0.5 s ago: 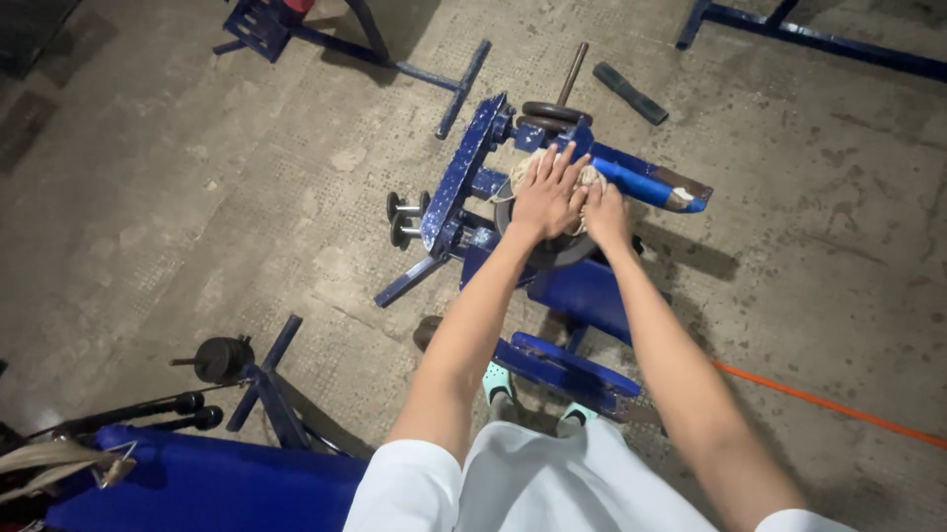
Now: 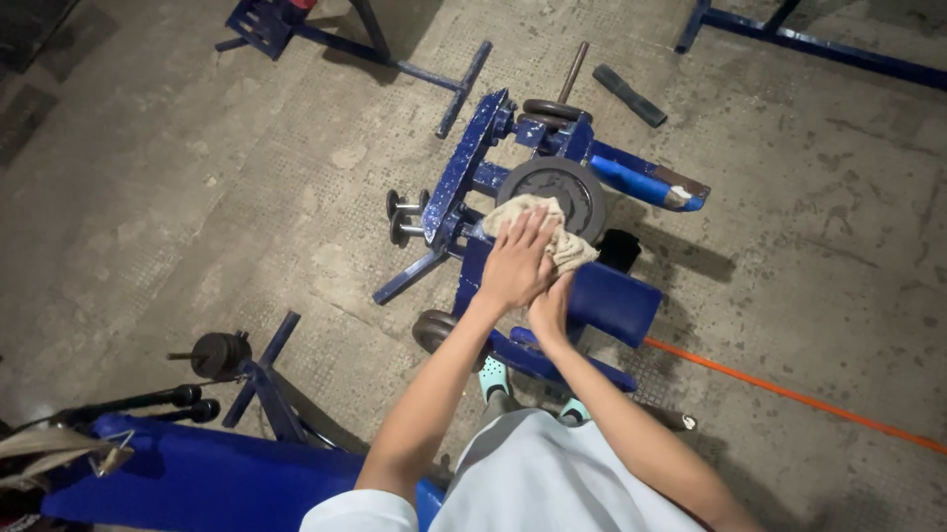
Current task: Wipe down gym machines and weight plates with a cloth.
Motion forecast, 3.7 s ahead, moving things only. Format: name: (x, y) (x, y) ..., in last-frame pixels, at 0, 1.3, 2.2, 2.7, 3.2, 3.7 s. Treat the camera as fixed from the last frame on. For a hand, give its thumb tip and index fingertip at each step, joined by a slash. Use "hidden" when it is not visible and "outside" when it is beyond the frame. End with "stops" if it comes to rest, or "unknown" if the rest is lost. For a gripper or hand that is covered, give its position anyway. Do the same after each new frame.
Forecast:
beige cloth: (539, 232) (551, 166) (525, 186) (497, 182) (425, 171) (446, 177)
dark gray round weight plate: (550, 204) (550, 204) (550, 204) (523, 196) (534, 192) (542, 197)
left hand: (550, 255)/(553, 214) (553, 177)/(546, 155) (534, 228)/(527, 181) (452, 178)/(442, 162) (438, 178)/(426, 156) (474, 183)/(465, 159)
right hand: (539, 264)/(559, 245) (549, 194)/(564, 158) (537, 206)/(545, 177) (559, 181)/(578, 167) (575, 190)/(568, 194) (586, 189)/(583, 200)

